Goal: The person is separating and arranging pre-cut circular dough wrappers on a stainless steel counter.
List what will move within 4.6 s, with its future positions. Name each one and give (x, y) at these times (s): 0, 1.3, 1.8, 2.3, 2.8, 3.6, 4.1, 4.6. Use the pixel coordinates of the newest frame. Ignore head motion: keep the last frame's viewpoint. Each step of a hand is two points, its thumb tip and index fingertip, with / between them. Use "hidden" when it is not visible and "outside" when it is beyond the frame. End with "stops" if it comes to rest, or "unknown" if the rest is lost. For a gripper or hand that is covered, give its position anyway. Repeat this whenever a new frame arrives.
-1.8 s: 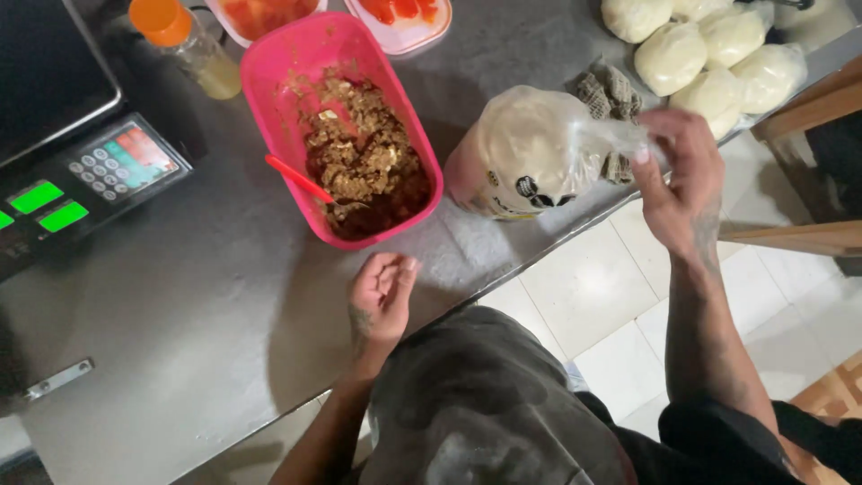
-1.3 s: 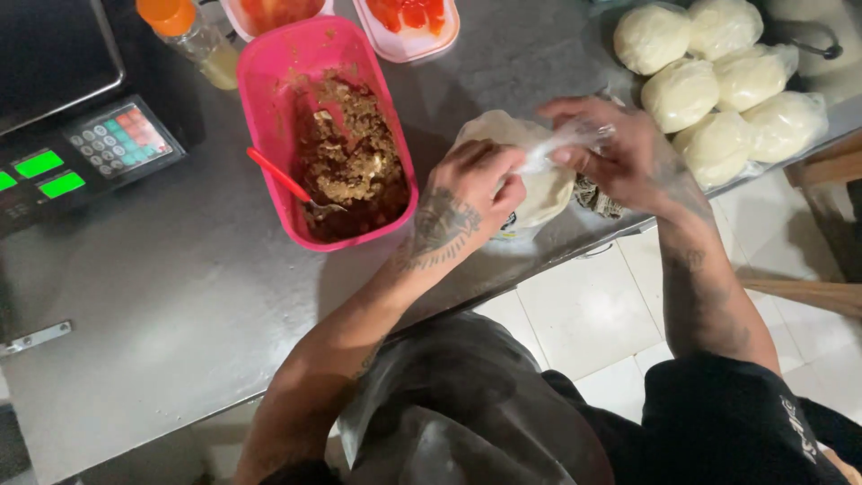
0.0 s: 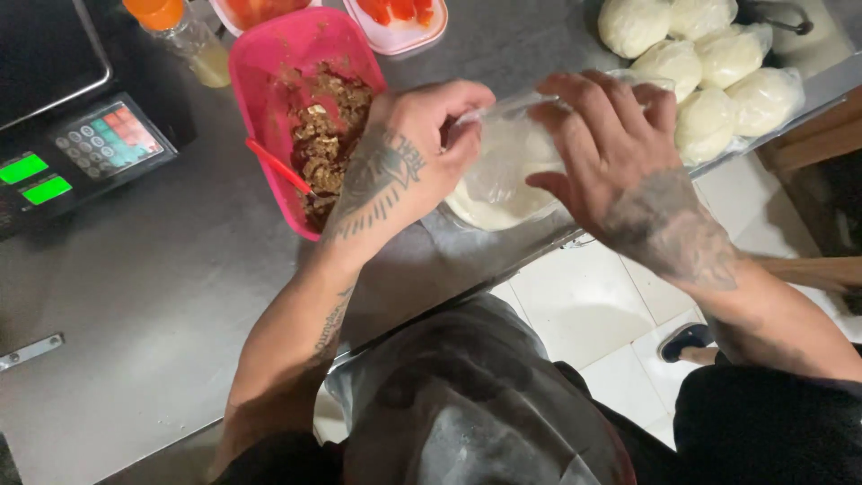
clear plastic bag of dough wrappers: (512, 168) (524, 150) (521, 100) (499, 117) stops
round dough wrapper with a creased edge: hidden hidden hidden hidden hidden (287, 343) (289, 347) (280, 322)
small stack of dough wrappers: hidden hidden outside (171, 414) (193, 361) (166, 408) stops
left hand: (471, 126)/(488, 104) (539, 244)/(457, 177) (503, 171)/(440, 127) (299, 400)/(272, 390) (220, 381)/(206, 366) (266, 353)/(264, 350) (246, 363)/(246, 358) (279, 346)/(289, 309)
right hand: (530, 175)/(538, 105) (494, 150)/(476, 106) outside (311, 339)/(310, 330) (293, 307)/(276, 275) (298, 345)/(285, 322) (294, 339)/(294, 326) (295, 321)/(304, 308)

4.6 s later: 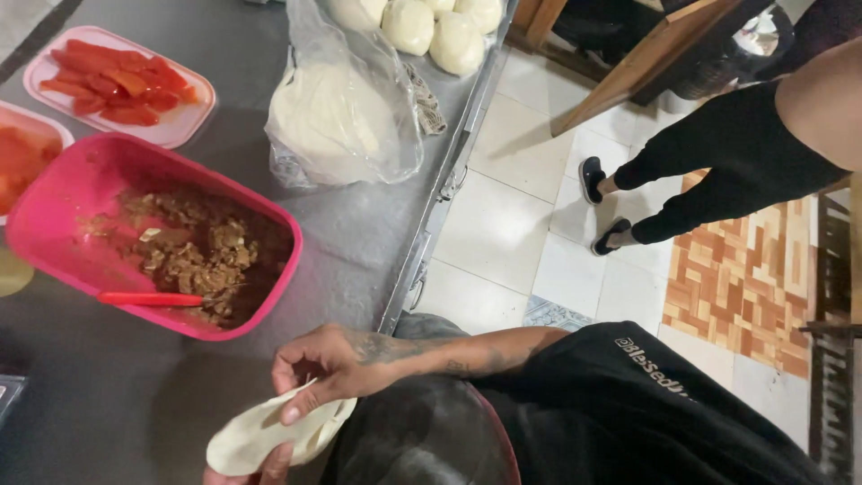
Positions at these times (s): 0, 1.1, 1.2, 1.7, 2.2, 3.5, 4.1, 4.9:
round dough wrapper with a creased edge: (273, 431) (206, 466) outside outside stops
left hand: (284, 455)/(272, 414) outside outside outside outside (246, 474)/(224, 470) outside/(229, 482) outside
right hand: (295, 419)/(294, 401) (211, 429)/(195, 400) (223, 431)/(204, 406) (284, 444)/(248, 428) (293, 429)/(267, 425) (242, 458)/(226, 434) outside (254, 466)/(254, 448)

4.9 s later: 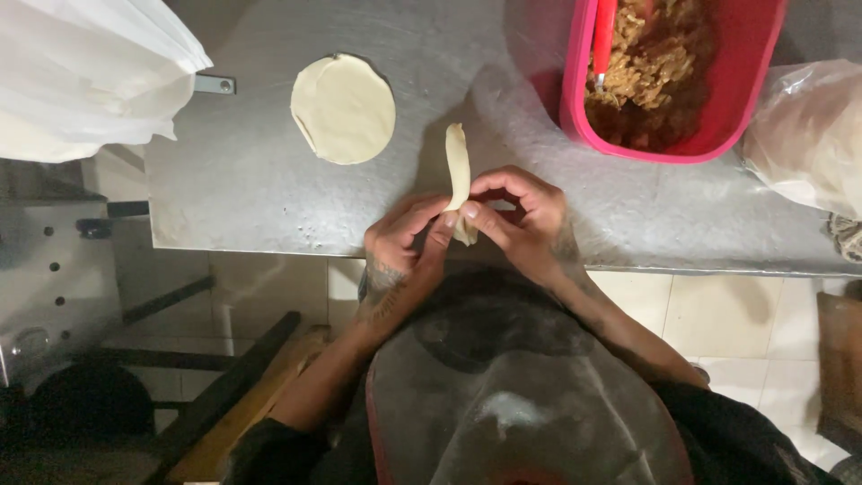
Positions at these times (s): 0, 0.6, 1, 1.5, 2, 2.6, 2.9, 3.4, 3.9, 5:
round dough wrapper: hidden hidden hidden hidden hidden (469, 192) (473, 191) (407, 89) (365, 108) (365, 108)
small stack of dough wrappers: (459, 181) (451, 183) (437, 181) (458, 176) (451, 181) (435, 201) (422, 202) (283, 226) (431, 191) (414, 180)
left hand: (457, 211)/(455, 199) (440, 205)/(437, 195) (470, 221)/(441, 204) (441, 209)/(438, 183) (449, 211)/(430, 175) (425, 207)/(405, 169) (411, 199)/(407, 182) (246, 242)/(244, 229) (417, 203)/(420, 188) (431, 218)/(405, 180)
right hand: (467, 207)/(476, 195) (456, 210)/(461, 197) (468, 200)/(444, 197) (443, 213)/(458, 189) (452, 205)/(455, 205) (485, 188)/(489, 183) (479, 173)/(483, 175) (417, 130)/(421, 109) (423, 231)/(444, 196) (431, 203)/(430, 191)

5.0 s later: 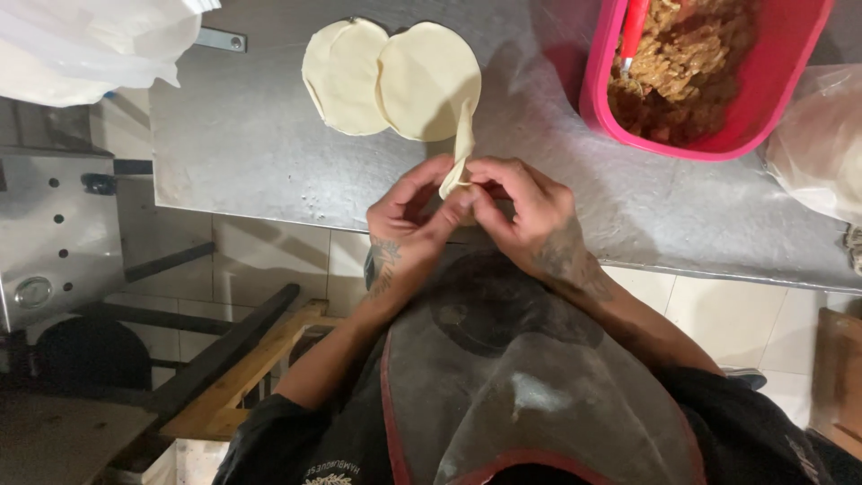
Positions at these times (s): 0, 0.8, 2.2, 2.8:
round dough wrapper: hidden (494, 168) (479, 99) (479, 99)
small stack of dough wrappers: (459, 155) (393, 188) (459, 171) (463, 176)
left hand: (472, 196)/(447, 155) (340, 181)/(350, 174) (471, 204)/(467, 194) (474, 205)/(461, 181)
right hand: (473, 180)/(474, 167) (545, 151)/(543, 153) (468, 198)/(483, 191) (469, 196)/(471, 189)

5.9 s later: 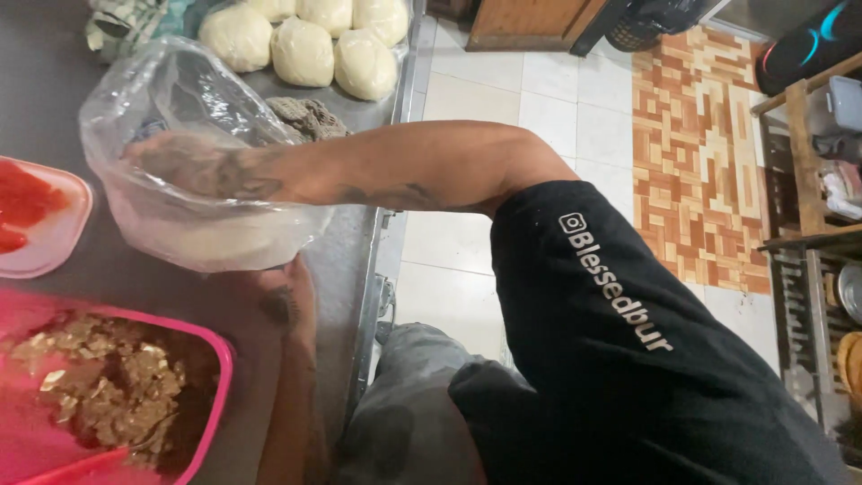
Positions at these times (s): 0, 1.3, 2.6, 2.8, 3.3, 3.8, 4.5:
clear plastic bag of dough wrappers: (202, 168) (232, 106) hidden hidden hidden hidden hidden
left hand: (291, 252)/(268, 246) (282, 173)/(205, 171) outside outside outside outside outside
right hand: (137, 159)/(129, 169) (576, 75)/(547, 32) outside outside outside outside outside

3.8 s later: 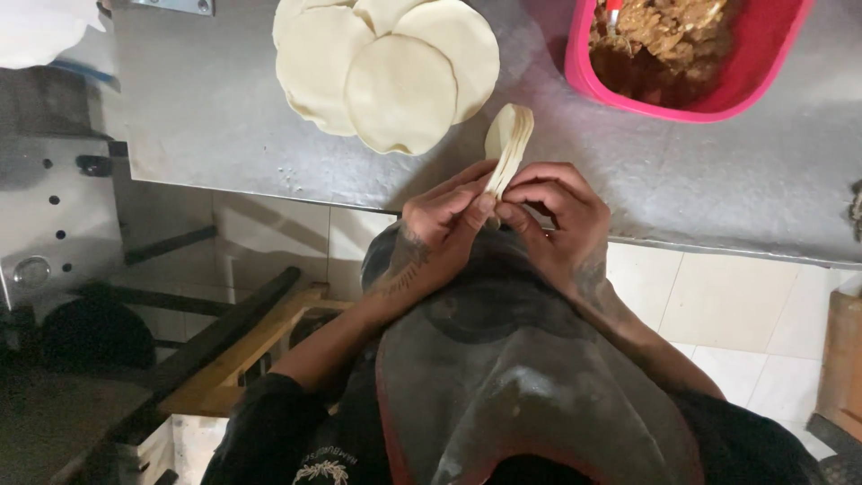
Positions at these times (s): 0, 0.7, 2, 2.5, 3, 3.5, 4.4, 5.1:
small stack of dough wrappers: (508, 154) (469, 168) (461, 171) (446, 174) (212, 253) (339, 217) (342, 194) (445, 192)
round dough wrapper: hidden (506, 169) (473, 131) stops
round dough wrapper: hidden hidden hidden hidden (415, 142) (303, 90) stops
left hand: (497, 196)/(506, 179) (447, 184)/(433, 132) (465, 199)/(446, 169) (445, 197)/(430, 170) (207, 258)/(174, 238) (356, 249)/(335, 228) (340, 204)/(334, 187) (446, 213)/(442, 211)
right hand: (496, 204)/(505, 200) (512, 183)/(519, 173) (479, 206)/(481, 176) (457, 205)/(468, 186) (458, 115)/(445, 110) (355, 269)/(339, 195) (363, 226)/(352, 168) (481, 201)/(467, 188)

